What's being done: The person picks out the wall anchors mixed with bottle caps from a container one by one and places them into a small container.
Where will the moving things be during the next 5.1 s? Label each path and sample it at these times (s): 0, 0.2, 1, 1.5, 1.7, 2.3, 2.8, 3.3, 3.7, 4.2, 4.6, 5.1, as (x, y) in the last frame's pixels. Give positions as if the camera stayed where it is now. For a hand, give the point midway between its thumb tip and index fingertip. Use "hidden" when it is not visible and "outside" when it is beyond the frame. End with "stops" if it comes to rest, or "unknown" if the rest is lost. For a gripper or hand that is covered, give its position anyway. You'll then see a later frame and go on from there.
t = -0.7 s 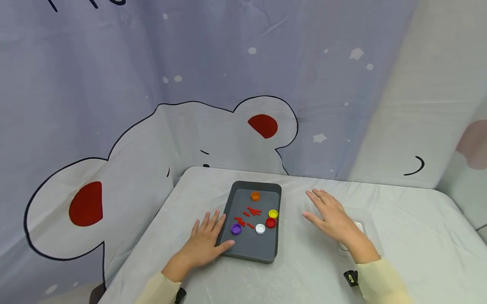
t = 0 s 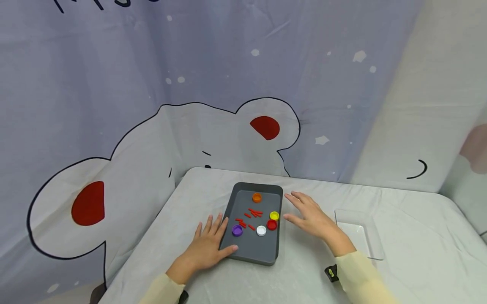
red wall anchor: (247, 215) (247, 215) (247, 215) (247, 215) (247, 215) (247, 215) (247, 215) (247, 215) (247, 214) (250, 208) (258, 207) (278, 213)
right hand: (282, 204) (276, 204) (254, 208) (247, 211) (246, 213) (244, 214) (243, 215) (244, 215) (244, 214) (247, 208) (257, 209) (275, 214)

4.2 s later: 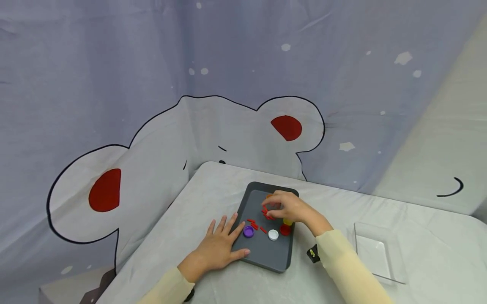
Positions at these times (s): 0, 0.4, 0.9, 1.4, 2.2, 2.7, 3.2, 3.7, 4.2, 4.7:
red wall anchor: (266, 210) (275, 211) (296, 220) (325, 225) (378, 239) (363, 253) (363, 253) (363, 253) hidden hidden
right hand: (261, 210) (272, 212) (291, 220) (319, 224) (368, 236) (374, 237) (340, 223) (312, 214) (287, 207) (277, 207)

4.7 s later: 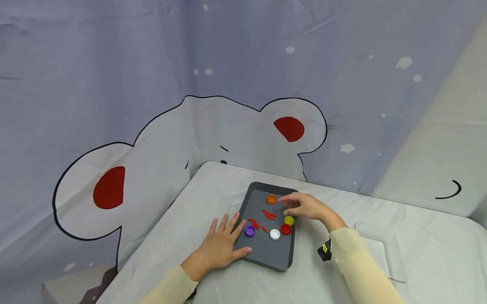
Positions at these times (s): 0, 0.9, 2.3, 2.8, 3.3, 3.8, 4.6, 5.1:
right hand: (279, 207) (269, 212) stops

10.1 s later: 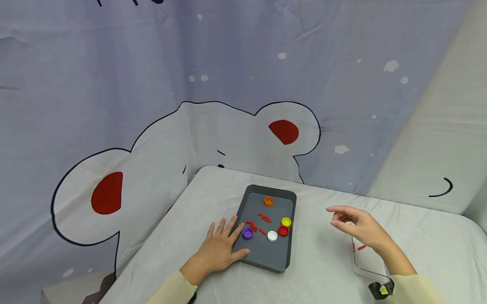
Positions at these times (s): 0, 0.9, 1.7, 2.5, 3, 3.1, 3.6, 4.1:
right hand: (325, 215) (288, 207) (266, 207) (261, 213) stops

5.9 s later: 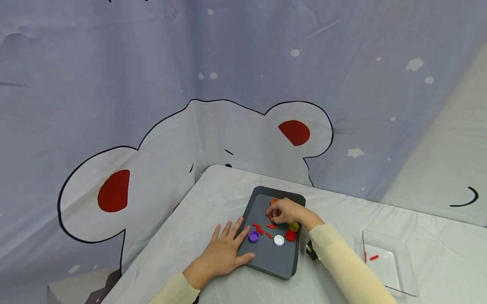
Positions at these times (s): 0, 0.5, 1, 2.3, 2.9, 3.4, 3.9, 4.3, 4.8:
red wall anchor: (270, 218) (273, 210) (283, 209) (339, 225) (374, 234) (394, 240) (395, 271) stops
right hand: (267, 216) (270, 210) (280, 209) (334, 223) (368, 232) (386, 239) (398, 240) (382, 232) (345, 221)

